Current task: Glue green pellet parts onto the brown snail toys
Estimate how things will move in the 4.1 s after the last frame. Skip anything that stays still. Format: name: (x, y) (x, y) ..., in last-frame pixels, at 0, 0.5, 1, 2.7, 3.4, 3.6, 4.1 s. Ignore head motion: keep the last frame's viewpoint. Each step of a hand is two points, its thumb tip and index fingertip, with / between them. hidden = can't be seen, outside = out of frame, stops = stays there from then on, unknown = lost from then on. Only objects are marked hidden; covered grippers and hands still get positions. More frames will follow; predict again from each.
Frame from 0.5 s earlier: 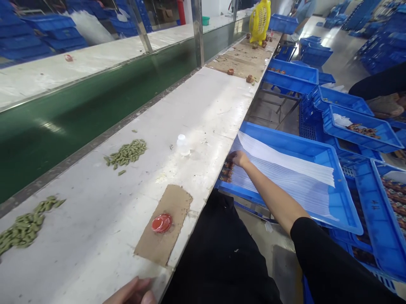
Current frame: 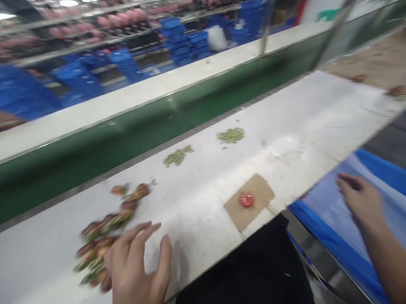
brown snail toy: (126, 212) (126, 212) (130, 228) (214, 263) (221, 246) (221, 243) (231, 234)
green pellet part: hidden hidden hidden (233, 256) (251, 224) (247, 200) (246, 198)
left hand: (155, 241)/(146, 229) (121, 227)/(106, 220) (129, 233)/(130, 225) (238, 256)/(233, 265) (233, 235)/(232, 228) (231, 232)/(232, 239) (237, 230)/(239, 226)

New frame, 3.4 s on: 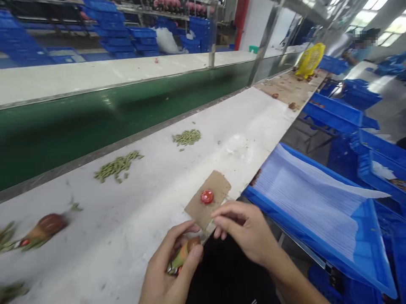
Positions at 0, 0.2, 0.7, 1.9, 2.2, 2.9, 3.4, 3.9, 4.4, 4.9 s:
brown snail toy: (185, 255) (184, 250) (196, 237) (196, 240) (187, 237) (180, 243) (182, 238) (191, 235) (195, 239) (198, 238)
green pellet part: (213, 220) (208, 197) (207, 196) (197, 225) (188, 221) (181, 225) (176, 223) (184, 221) (190, 224) (194, 224)
green pellet part: hidden hidden hidden hidden hidden hidden (198, 232) (212, 196) (206, 198) (206, 224)
left hand: (196, 237)/(195, 232) (193, 234)/(197, 242) (199, 230)/(202, 226) (200, 236)/(202, 227) (185, 234)/(193, 228) (180, 235)/(187, 232) (196, 224)/(187, 232) (193, 235)/(198, 232) (203, 237)/(202, 239) (209, 235)/(207, 229)
right hand: (209, 221)/(206, 223) (214, 197)/(208, 201) (212, 194)/(206, 199) (200, 221)/(194, 226) (192, 196)/(188, 181) (182, 158)/(179, 161) (200, 226)/(193, 225) (215, 197)/(209, 200) (212, 197)/(206, 201) (208, 221)/(205, 222)

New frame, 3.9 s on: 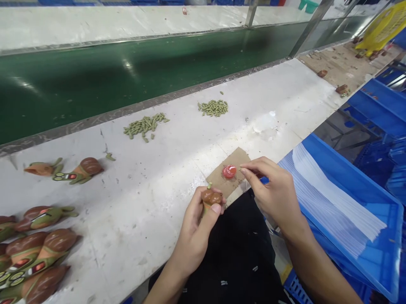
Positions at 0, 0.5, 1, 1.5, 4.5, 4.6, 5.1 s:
brown snail toy: (213, 200) (217, 205) (220, 204) (222, 206) hidden hidden hidden
green pellet part: (209, 186) (215, 190) (219, 191) (223, 193) hidden hidden hidden
green pellet part: (239, 169) (233, 170) (232, 194) (231, 196) hidden hidden hidden
left hand: (219, 200)/(221, 199) (229, 205)/(224, 206) (234, 204)/(231, 198) (234, 206)/(230, 202) unknown
right hand: (242, 170)/(236, 172) (239, 170)/(233, 173) (234, 192)/(232, 191) (232, 194)/(227, 199) (308, 140)/(319, 134) (265, 137)/(262, 131) (147, 149)/(149, 146)

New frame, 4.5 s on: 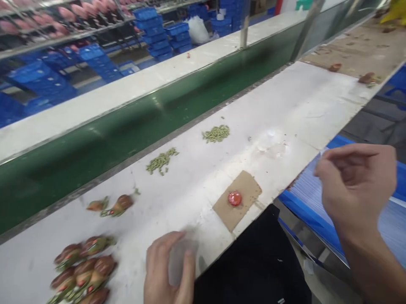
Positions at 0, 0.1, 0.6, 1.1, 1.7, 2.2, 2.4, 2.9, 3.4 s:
brown snail toy: (96, 245) (96, 245) (86, 256) (117, 236) (192, 239) (190, 254) (200, 249) (218, 241) (219, 241)
green pellet part: hidden hidden hidden hidden (244, 201) (235, 199) (236, 200) (229, 225) (224, 228)
right hand: (316, 160)/(328, 154) (259, 167)/(254, 163) (163, 182)/(165, 179) (172, 181)/(172, 187) (246, 200)/(244, 203) (241, 198)/(235, 203) (241, 199)/(235, 203) (230, 223)/(229, 223) (227, 226)/(222, 228)

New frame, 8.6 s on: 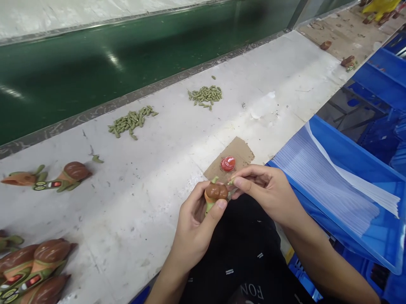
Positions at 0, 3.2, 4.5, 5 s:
brown snail toy: (49, 258) (49, 258) (123, 239) (204, 203)
green pellet part: hidden hidden (199, 158) (235, 156)
left hand: (226, 194)/(227, 194) (213, 213)/(220, 199) (139, 229)/(123, 223) (215, 196)/(217, 195)
right hand: (227, 184)/(230, 183) (267, 121)/(254, 111) (199, 156)/(202, 161) (240, 157)/(234, 161)

